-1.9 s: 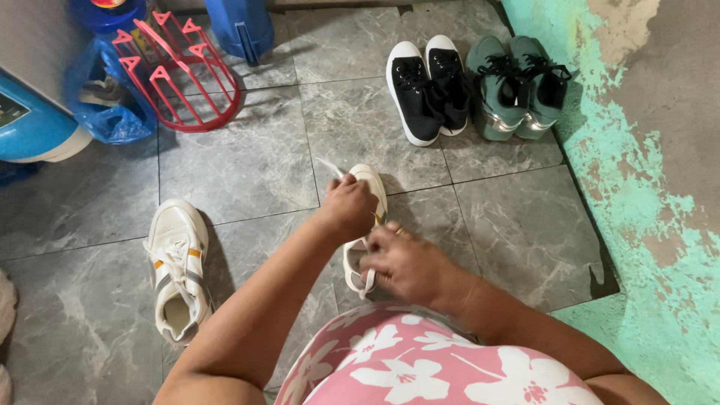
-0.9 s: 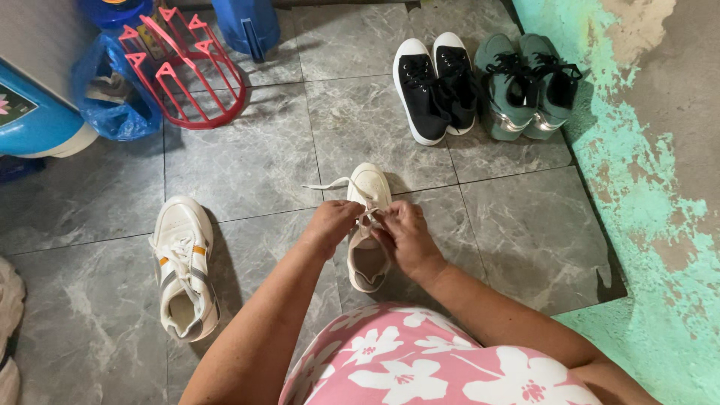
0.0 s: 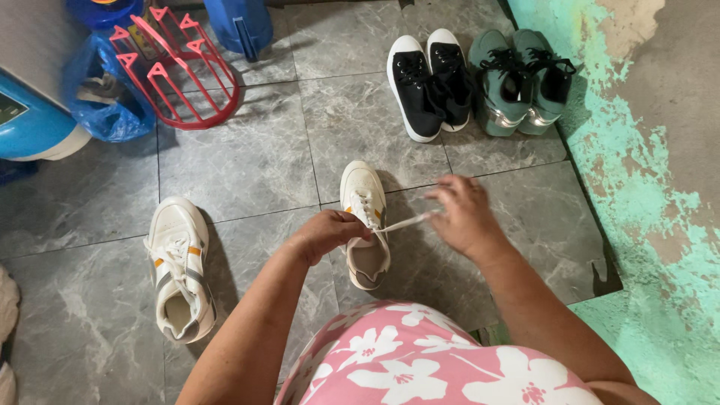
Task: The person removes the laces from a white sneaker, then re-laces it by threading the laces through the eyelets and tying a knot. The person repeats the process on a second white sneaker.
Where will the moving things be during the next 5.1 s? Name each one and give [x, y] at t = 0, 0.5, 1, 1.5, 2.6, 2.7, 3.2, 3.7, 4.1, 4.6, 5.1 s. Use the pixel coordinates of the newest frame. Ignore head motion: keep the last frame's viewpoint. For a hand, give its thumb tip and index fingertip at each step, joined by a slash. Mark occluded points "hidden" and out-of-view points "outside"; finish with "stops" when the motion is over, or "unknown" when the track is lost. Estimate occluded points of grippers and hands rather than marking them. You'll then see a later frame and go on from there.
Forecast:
left hand: [366, 234]/[370, 237] [371, 231]/[372, 232] [349, 219]/[350, 218] [334, 242]/[337, 243] [317, 277]/[313, 275] [303, 289]/[298, 284] [348, 242]/[343, 235] [364, 225]/[369, 221] [375, 232]/[372, 219] [373, 232]/[375, 219] [372, 238]/[374, 234]
right hand: [421, 218]/[423, 201] [387, 235]/[382, 230] [407, 216]/[405, 218] [418, 227]/[415, 232] [403, 208]/[398, 207] [404, 208]/[398, 208] [400, 208]/[395, 208] [391, 214]/[384, 212] [386, 221]/[379, 215] [382, 229]/[376, 220] [374, 222]/[371, 221]

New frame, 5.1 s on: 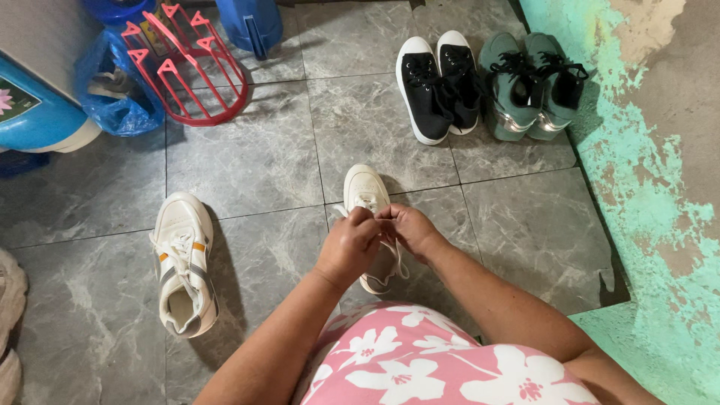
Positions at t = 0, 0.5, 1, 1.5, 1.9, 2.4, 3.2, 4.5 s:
white sneaker with orange and grey stripes: [370, 225] [369, 225] [361, 231] [361, 228] [361, 226] [362, 221] [366, 191] [357, 65]
left hand: [376, 236]/[378, 232] [374, 234]/[375, 226] [368, 230]/[367, 225] [371, 233]/[368, 230] [357, 218]/[349, 219] [348, 221]/[342, 225] [319, 254]/[306, 236] [325, 258]/[309, 234]
right hand: [378, 220]/[375, 220] [380, 235]/[377, 224] [383, 240]/[378, 232] [379, 240]/[381, 238] [403, 222]/[404, 228] [417, 215]/[423, 223] [393, 278]/[399, 263] [374, 134]/[385, 94]

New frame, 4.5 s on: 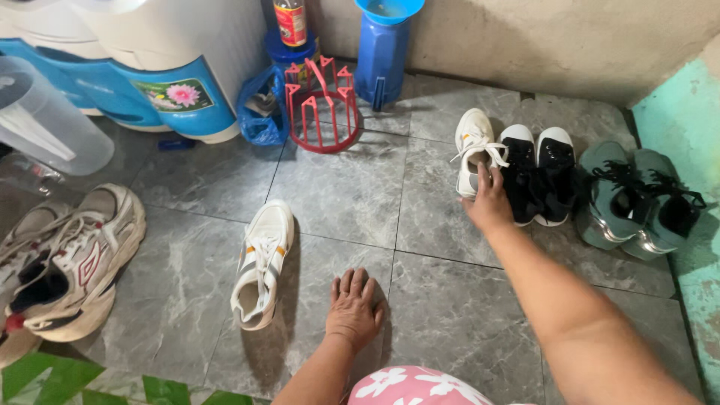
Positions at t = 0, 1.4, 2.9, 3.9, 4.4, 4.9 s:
white sneaker with orange and grey stripes: [476, 153] [388, 207] stops
white sneaker with orange and grey stripes: [262, 264] [325, 268] [359, 276] [365, 273] stops
left hand: [381, 308]/[371, 279] [313, 284]/[320, 255] [356, 298]/[364, 274] [365, 266]/[365, 266] [370, 279]/[369, 272] [369, 273]/[367, 273]
right hand: [457, 202]/[479, 168] [436, 320]/[454, 297] [468, 228]/[463, 236] [374, 284]/[373, 269] [374, 276]/[376, 271] [371, 285]/[373, 276]

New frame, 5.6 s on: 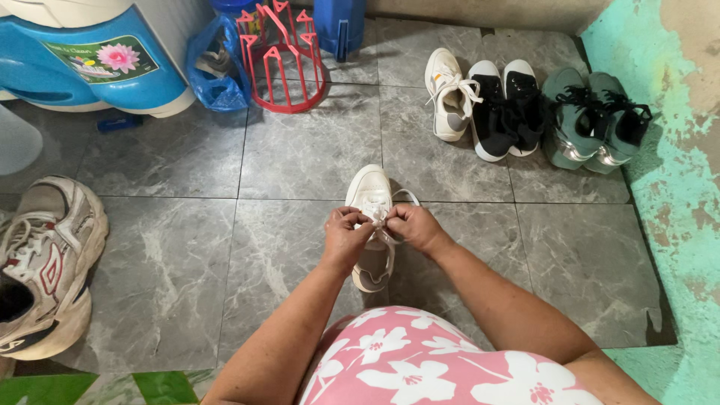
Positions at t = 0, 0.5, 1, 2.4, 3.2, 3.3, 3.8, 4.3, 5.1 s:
left hand: [373, 225]/[371, 224] [372, 225]/[370, 227] [367, 223]/[366, 227] [373, 217]/[372, 211] [350, 249]/[345, 228] [363, 245]/[365, 231] [373, 245]/[375, 236] [377, 244]/[373, 237] [361, 228]/[362, 229]
right hand: [388, 223]/[387, 225] [386, 225]/[383, 217] [417, 219]/[410, 220] [376, 249]/[385, 234] [374, 245]/[379, 235] [376, 243]/[378, 234] [380, 244]/[382, 236] [383, 248]/[385, 238] [392, 235]/[392, 234]

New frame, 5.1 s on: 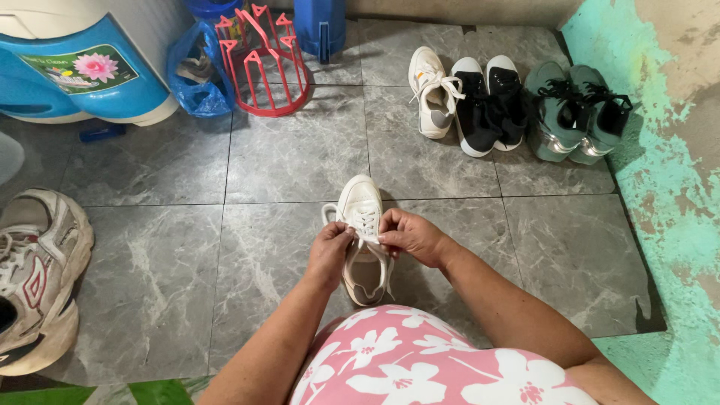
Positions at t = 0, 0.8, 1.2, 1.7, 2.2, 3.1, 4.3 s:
left hand: [351, 229]/[353, 230] [298, 217]/[307, 219] [243, 223]/[250, 225] [363, 256]/[336, 220] [352, 248]/[346, 225] [371, 246]/[372, 241] [374, 251]/[373, 247]
right hand: [381, 234]/[382, 233] [494, 194]/[494, 189] [546, 183]/[548, 179] [415, 242]/[418, 210] [383, 241]/[382, 228] [384, 241]/[384, 238] [375, 270]/[371, 264]

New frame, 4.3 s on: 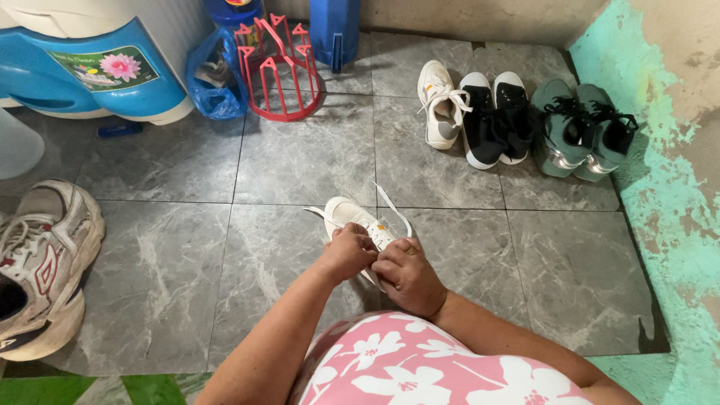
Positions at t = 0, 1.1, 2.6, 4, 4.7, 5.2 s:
left hand: [378, 256]/[376, 253] [382, 240]/[377, 230] [361, 246]/[344, 232] [361, 237]/[362, 235] stops
right hand: [378, 275]/[375, 268] [389, 234]/[393, 231] [387, 235]/[382, 222] [385, 229]/[391, 219] [383, 234]/[387, 232] [393, 230]/[399, 220]

